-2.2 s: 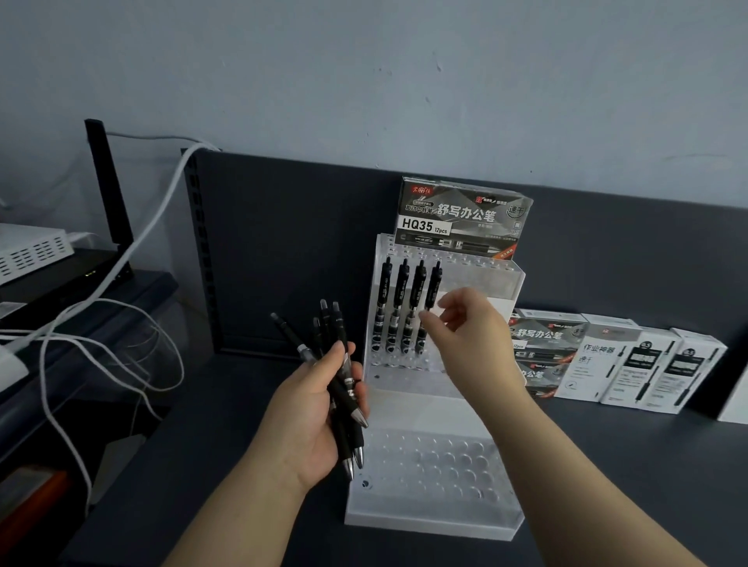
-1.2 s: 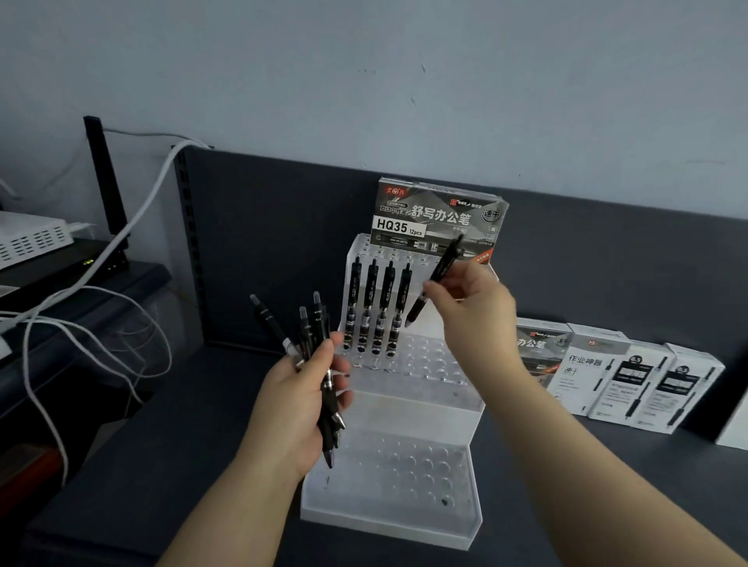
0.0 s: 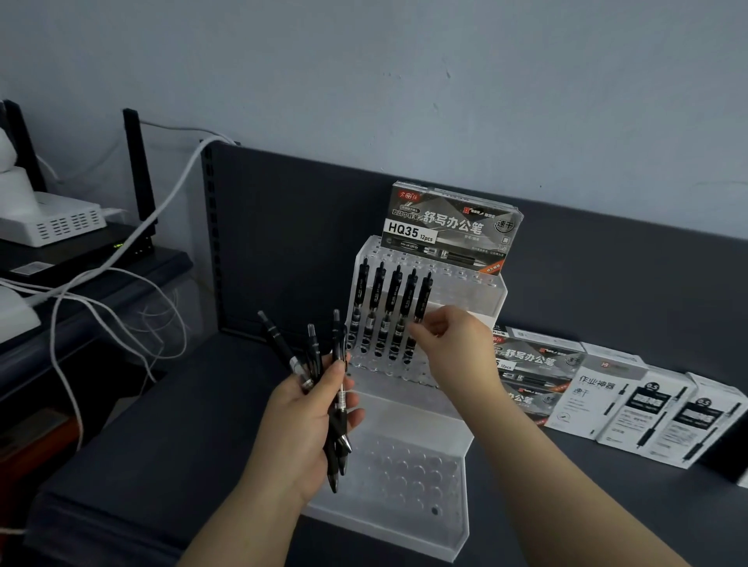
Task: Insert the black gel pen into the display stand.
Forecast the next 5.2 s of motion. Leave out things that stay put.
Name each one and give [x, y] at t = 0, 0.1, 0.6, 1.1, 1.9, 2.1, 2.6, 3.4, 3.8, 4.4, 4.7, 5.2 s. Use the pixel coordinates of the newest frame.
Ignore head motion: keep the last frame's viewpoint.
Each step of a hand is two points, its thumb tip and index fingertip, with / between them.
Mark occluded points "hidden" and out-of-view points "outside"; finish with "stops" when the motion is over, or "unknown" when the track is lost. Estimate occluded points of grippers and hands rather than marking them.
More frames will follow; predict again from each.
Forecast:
bunch of black gel pens: [326, 395] [325, 398] [330, 397] [322, 404] [365, 395] [378, 397] [351, 384] [354, 370] [368, 360] hidden hidden hidden
black gel pen: hidden [341, 388] [376, 378] [436, 321] stops
black gel pen: hidden hidden hidden hidden [386, 411] [398, 408] [462, 309] [451, 326] stops
black gel pen: hidden hidden hidden hidden hidden hidden [351, 384] [354, 370] [368, 360] [416, 342] [500, 303] [474, 330]
left hand: [340, 364]/[353, 357] [341, 364]/[354, 358] [355, 362]/[376, 352] [336, 361]/[347, 376] [378, 367]/[401, 358] [400, 372]/[419, 358] [376, 359]/[382, 373] [361, 346]/[371, 362] [377, 336]/[386, 334] [421, 317]/[438, 314] [423, 342]/[440, 320] [419, 367]/[436, 347]
right hand: [413, 317]/[422, 320] [410, 317]/[421, 323] [374, 375]/[370, 378] [438, 323]/[434, 321] [382, 407]/[381, 409] [391, 402]/[387, 407] [463, 308]/[462, 293] [454, 325]/[449, 330] [448, 329]/[459, 321] [424, 341]/[414, 335] [482, 311]/[476, 302] [464, 336]/[470, 335]

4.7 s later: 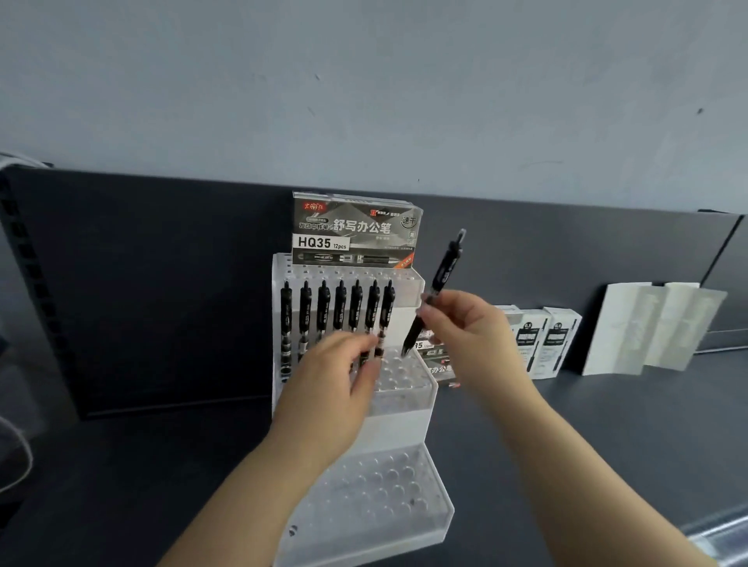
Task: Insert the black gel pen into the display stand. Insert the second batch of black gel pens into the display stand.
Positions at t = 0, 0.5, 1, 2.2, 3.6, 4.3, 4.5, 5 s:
black gel pen: [432, 295] [403, 323] [397, 327] hidden hidden hidden hidden hidden
left hand: [374, 352]/[381, 325] [372, 376]/[378, 351] [371, 380]/[377, 353] outside outside outside outside outside
right hand: [418, 306]/[413, 299] [397, 332]/[401, 329] [396, 335]/[397, 333] outside outside outside outside outside

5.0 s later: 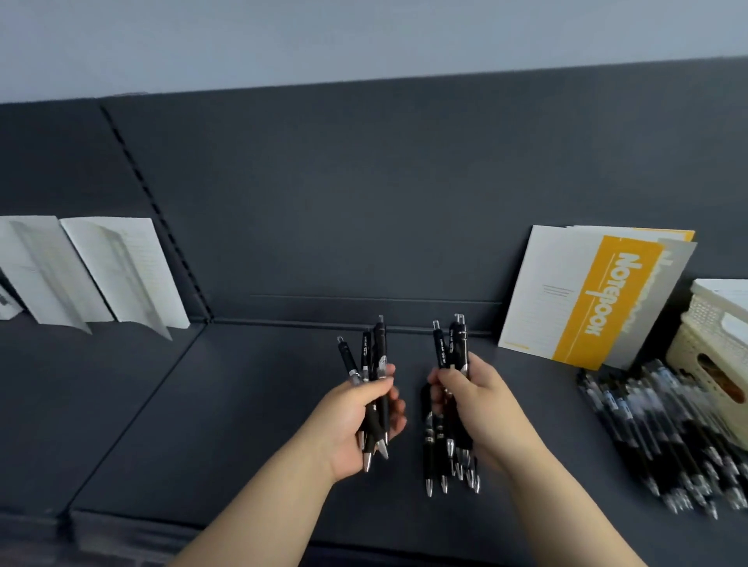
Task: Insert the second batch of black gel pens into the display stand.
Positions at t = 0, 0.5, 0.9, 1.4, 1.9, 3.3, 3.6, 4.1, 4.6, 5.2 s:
bunch of black gel pens: [411, 395] outside outside outside outside outside outside outside outside outside
left hand: [393, 384]/[400, 373] [130, 432]/[151, 415] outside outside outside outside outside outside outside outside
right hand: [440, 374]/[432, 380] [139, 402]/[127, 412] outside outside outside outside outside outside outside outside

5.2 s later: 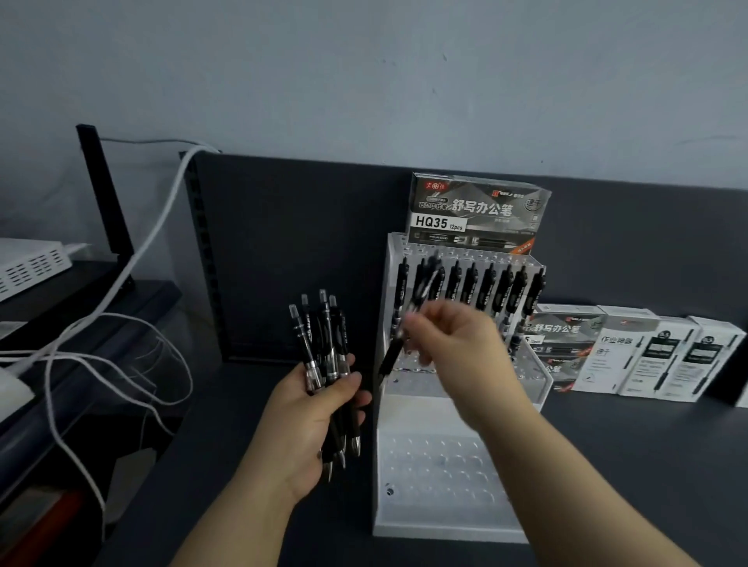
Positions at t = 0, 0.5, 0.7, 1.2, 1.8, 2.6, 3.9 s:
black gel pen: hidden hidden [336, 371] [367, 363] [437, 283] [415, 313] [418, 311]
black gel pen: hidden hidden hidden hidden hidden [346, 365] [434, 314]
left hand: [360, 379]/[360, 359] [344, 372]/[343, 360] [346, 371]/[345, 358] [375, 368]/[375, 354] [342, 353]/[353, 363] [349, 356]/[360, 358] [347, 353]/[365, 357]
right hand: [405, 314]/[401, 326] [400, 307]/[404, 306] [399, 311]/[403, 311] [362, 352]/[362, 360] [438, 283]/[438, 271] [424, 314]/[421, 306] [438, 310]/[437, 311]

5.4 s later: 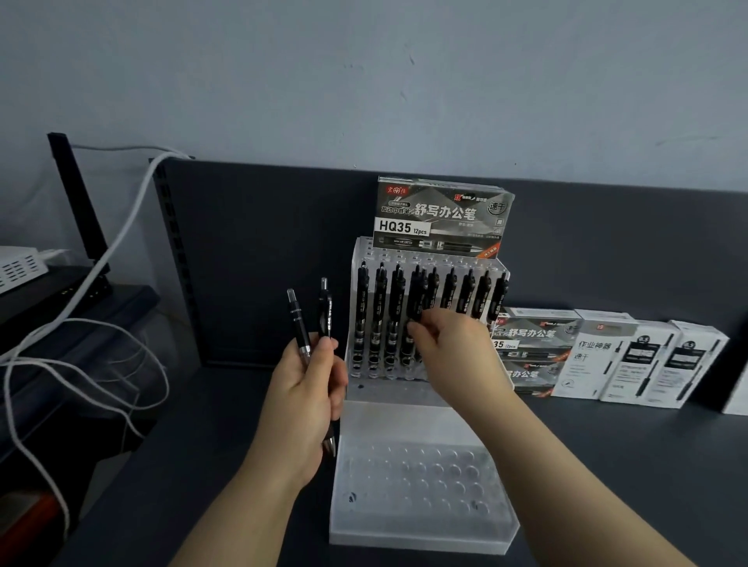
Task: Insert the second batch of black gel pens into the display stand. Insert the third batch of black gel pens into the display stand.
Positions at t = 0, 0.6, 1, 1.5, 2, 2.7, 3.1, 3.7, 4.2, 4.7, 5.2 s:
bunch of black gel pens: [317, 365] [353, 365] [347, 368] [366, 368] [385, 366] hidden hidden hidden hidden hidden hidden
black gel pen: [327, 357] [369, 358] [445, 295] [425, 321] [428, 321] [428, 321] [428, 321] [428, 321] hidden hidden hidden
black gel pen: hidden hidden [351, 367] [370, 366] [391, 365] [462, 303] [445, 322] [459, 321] hidden hidden hidden
left hand: [328, 338]/[342, 349] [365, 341]/[384, 330] [368, 336]/[384, 326] [358, 334]/[377, 349] [378, 334]/[400, 331] [407, 383]/[407, 362] [403, 388]/[409, 365] [473, 383]/[464, 353] outside outside outside
right hand: [415, 316]/[415, 329] [370, 366]/[360, 364] [434, 310]/[433, 316] [427, 329]/[421, 329] [430, 340]/[424, 333] [450, 312]/[456, 307] [439, 330]/[443, 333] [525, 355]/[528, 330] outside outside outside

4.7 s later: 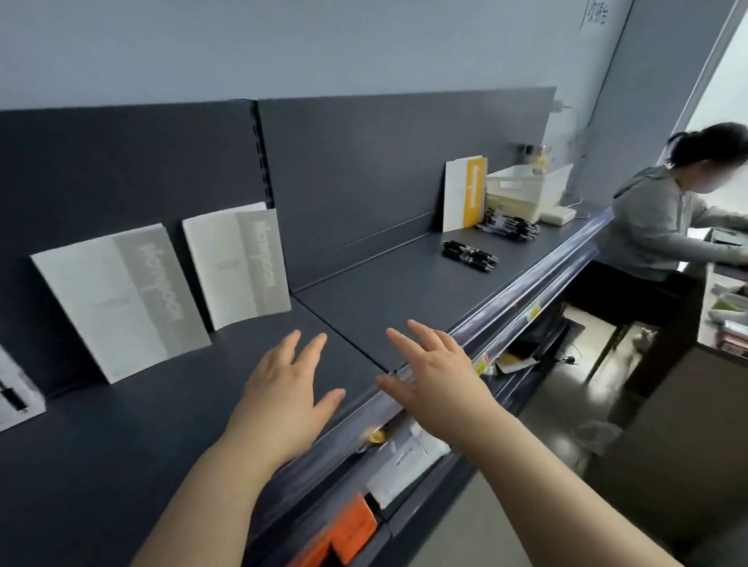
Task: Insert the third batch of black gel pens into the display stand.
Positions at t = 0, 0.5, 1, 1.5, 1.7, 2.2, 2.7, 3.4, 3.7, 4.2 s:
bunch of black gel pens: [470, 255] [470, 255] [470, 253] [464, 249] [452, 251] [405, 317] outside hidden hidden hidden
left hand: [344, 377]/[320, 320] [442, 278]/[424, 251] [472, 250]/[452, 250] [462, 244]/[465, 241] [451, 245]/[452, 245] [402, 300]/[402, 292] outside unknown
right hand: [373, 370]/[386, 317] [458, 273]/[463, 253] [471, 244]/[476, 250] [462, 240]/[462, 246] [452, 243]/[455, 246] [409, 301]/[397, 316] outside unknown

